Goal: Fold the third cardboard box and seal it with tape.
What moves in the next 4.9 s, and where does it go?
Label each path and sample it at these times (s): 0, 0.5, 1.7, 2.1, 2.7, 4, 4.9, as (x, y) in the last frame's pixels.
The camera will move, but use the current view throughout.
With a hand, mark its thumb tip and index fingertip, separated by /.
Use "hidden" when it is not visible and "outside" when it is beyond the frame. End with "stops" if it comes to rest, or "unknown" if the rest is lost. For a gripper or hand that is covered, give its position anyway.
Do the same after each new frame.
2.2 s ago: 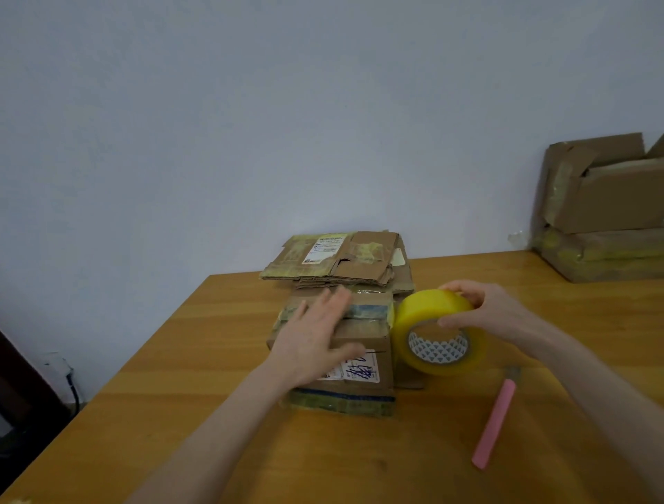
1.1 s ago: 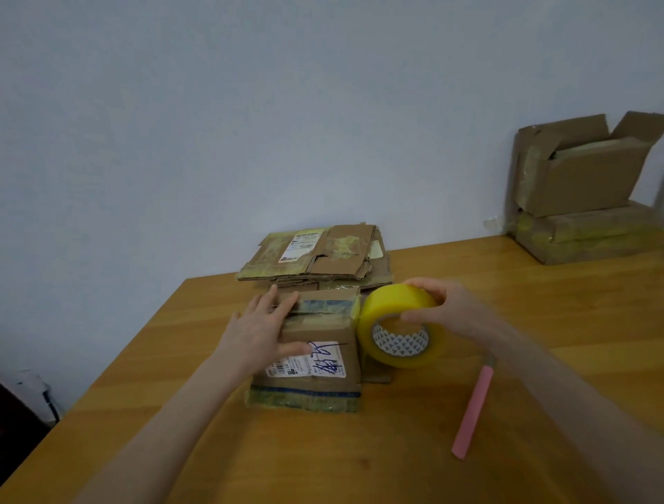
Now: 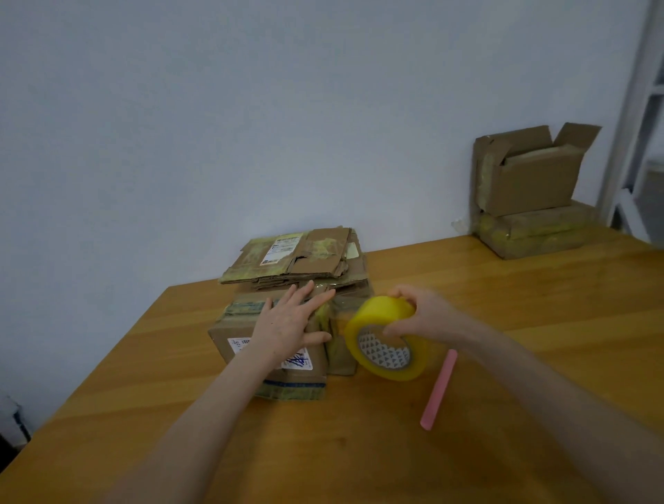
small cardboard box with handwritten label: (272, 343) (273, 341) (280, 342) (280, 342) (280, 335) (285, 334) (285, 333)
yellow tape roll: (388, 339) (407, 335) (404, 335) (404, 334) (404, 328) stops
pink utility knife: (439, 388) (439, 388) (392, 420) (303, 300) (325, 295) (331, 313) (331, 315)
left hand: (333, 334)/(334, 286) (332, 336)/(332, 286) (383, 428)/(367, 406) (297, 309)/(295, 307) (332, 316)/(328, 275) (337, 307)/(323, 314) (336, 307)/(323, 316)
right hand: (382, 334)/(381, 306) (387, 334)/(388, 297) (379, 321)/(401, 277) (390, 326)/(396, 298) (391, 323)/(387, 285) (401, 326)/(390, 289) (393, 326)/(397, 293)

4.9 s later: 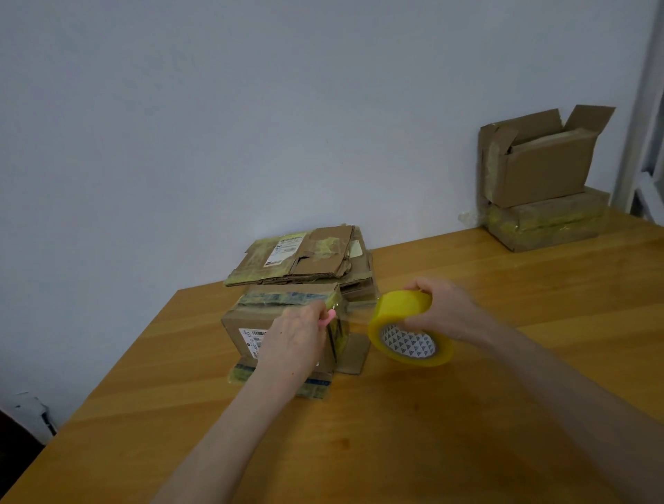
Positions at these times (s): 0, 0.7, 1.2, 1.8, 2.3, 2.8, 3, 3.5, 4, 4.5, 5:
small cardboard box with handwritten label: (285, 335) (290, 325) (291, 325) (294, 323) (294, 323) (294, 323) (294, 323) (294, 323) (294, 323) (301, 329) (302, 325)
yellow tape roll: (411, 328) (408, 328) (411, 328) (407, 328) (420, 312) (451, 308) (471, 308) (492, 320) (497, 299) (556, 341) (556, 341)
pink utility knife: (328, 317) (332, 316) (331, 321) (346, 337) (357, 349) (356, 370) stops
left hand: (335, 307)/(323, 317) (335, 304)/(324, 317) (337, 312)/(327, 321) (331, 336)/(331, 339) (349, 355)/(359, 330) (415, 274)/(410, 287) (423, 258)/(421, 270) (452, 266)/(463, 257) (417, 258)/(405, 264) (260, 280)/(262, 265) (305, 316)/(293, 272)
right hand: (394, 325)/(398, 291) (390, 327)/(396, 298) (395, 328)/(397, 297) (387, 332)/(390, 301) (423, 316)/(430, 290) (461, 320)/(476, 291) (480, 320)/(497, 291) (505, 323)/(524, 295) (506, 329)/(523, 296) (357, 308)/(363, 278) (312, 311)/(321, 255)

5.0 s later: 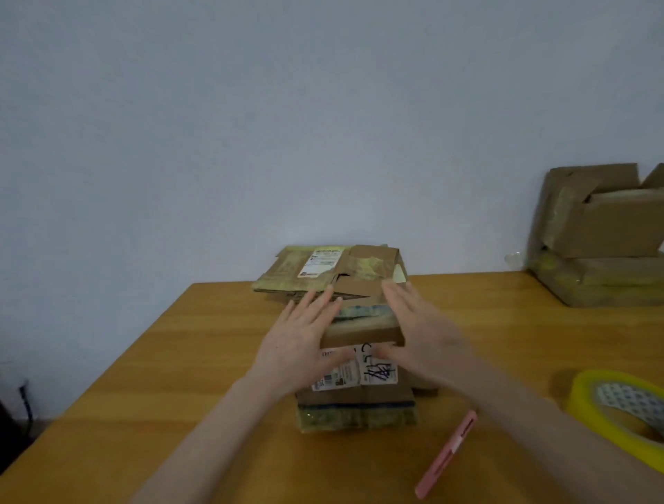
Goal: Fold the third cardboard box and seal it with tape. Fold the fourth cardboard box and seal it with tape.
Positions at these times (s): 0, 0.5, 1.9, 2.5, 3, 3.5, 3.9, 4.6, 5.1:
small cardboard box with handwritten label: (353, 358) (349, 358) (367, 354) (475, 253) (507, 260) (513, 261) stops
cardboard box with yellow-white barcode label: (327, 268) (327, 268) (327, 268) (327, 268) (327, 268) (327, 268) (333, 268) (314, 274) (302, 369)
left hand: (360, 350)/(347, 294) (336, 324)/(318, 302) (317, 366)/(313, 342) (419, 243)/(416, 253) (473, 260)/(470, 249) (426, 253)/(435, 233) (292, 271)/(275, 268) (259, 259)/(223, 240) (247, 419)/(222, 353)
right hand: (365, 343)/(380, 280) (357, 334)/(372, 303) (431, 309)/(417, 320) (590, 257)/(561, 262) (490, 289)/(500, 271) (458, 274)/(466, 264) (373, 263)/(385, 259) (379, 279)/(381, 252) (369, 399)/(367, 341)

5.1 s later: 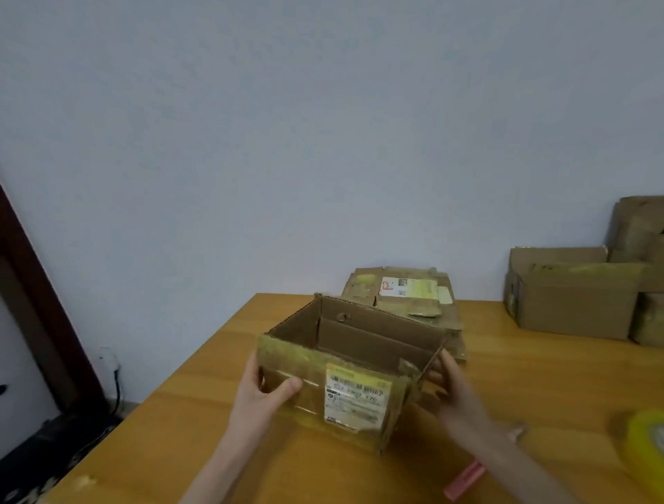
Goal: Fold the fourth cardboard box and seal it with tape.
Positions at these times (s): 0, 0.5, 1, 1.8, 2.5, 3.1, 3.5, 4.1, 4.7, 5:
cardboard box with yellow-white barcode label: (351, 369) (334, 383) (340, 380) (340, 382) (376, 399) (380, 402) stops
left hand: (307, 395)/(286, 347) (306, 397)/(282, 336) (301, 377)/(309, 349) (320, 360)/(320, 329) (358, 358)/(353, 338) (387, 399)/(382, 340) (386, 401)/(387, 343) (383, 396)/(383, 341) (382, 389)/(384, 339) (383, 387)/(387, 342)
right hand: (409, 405)/(409, 352) (379, 378)/(400, 318) (385, 395)/(377, 357) (369, 387)/(371, 328) (396, 418)/(418, 341) (418, 357)/(423, 344) (450, 367)/(447, 367) (375, 409)/(384, 339) (378, 405)/(386, 337) (386, 405)/(394, 335)

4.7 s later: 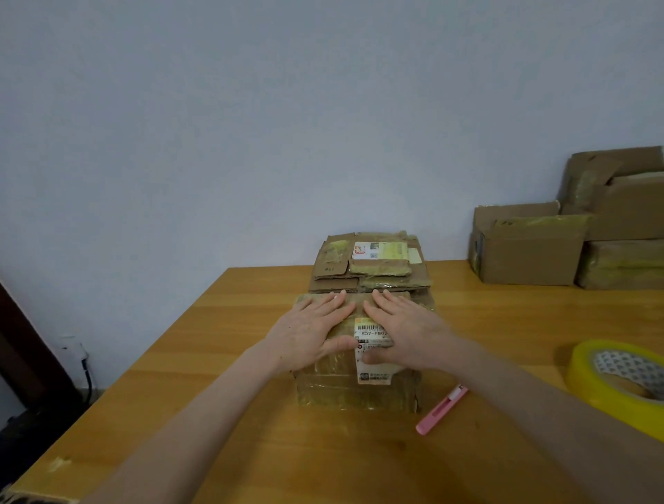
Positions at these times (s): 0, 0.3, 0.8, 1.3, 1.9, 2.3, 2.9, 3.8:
yellow tape roll: (620, 385) (620, 385) (620, 385) (620, 385) (569, 301) (411, 260) (356, 279) (373, 281)
left hand: (356, 341)/(357, 296) (358, 339)/(360, 298) (372, 332)/(356, 287) (542, 338)/(537, 294) (553, 282)/(543, 274) (372, 222)/(370, 236) (307, 277)/(307, 287) (271, 287)/(276, 299)
right hand: (354, 357)/(359, 294) (362, 356)/(367, 291) (410, 288)/(405, 276) (591, 330)/(582, 294) (594, 292)/(577, 287) (404, 192)/(398, 210) (366, 281)/(367, 251) (372, 274)/(376, 244)

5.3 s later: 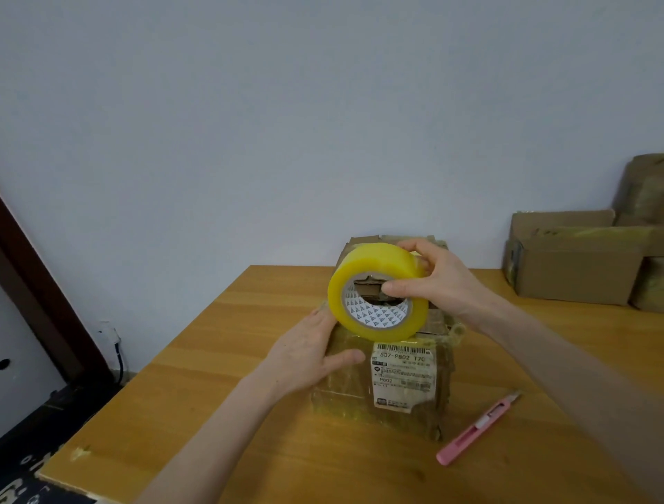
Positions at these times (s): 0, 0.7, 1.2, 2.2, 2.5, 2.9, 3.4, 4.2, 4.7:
yellow tape roll: (378, 292) (455, 296) (534, 318) (477, 363) (496, 366) (483, 362) (455, 357) (492, 365) (495, 365)
pink utility knife: (477, 428) (477, 428) (477, 428) (477, 428) (477, 428) (477, 428) (477, 428) (508, 427) (420, 405)
cardboard box with yellow-white barcode label: (381, 374) (385, 370) (388, 364) (358, 346) (358, 346) (355, 340) (340, 335) stops
left hand: (372, 354)/(360, 302) (388, 368)/(371, 298) (406, 380)/(389, 305) (423, 361)/(426, 306) (422, 361)/(426, 310) (399, 346)/(379, 291) (399, 338)/(406, 308) (498, 413)/(488, 396) (417, 413)/(421, 401)
right hand: (377, 289)/(385, 251) (447, 283)/(449, 256) (518, 307)/(512, 264) (477, 365)/(480, 322) (486, 363)/(480, 321) (464, 353)/(467, 316) (453, 358)/(452, 312) (467, 351)/(469, 316) (473, 353)/(473, 317)

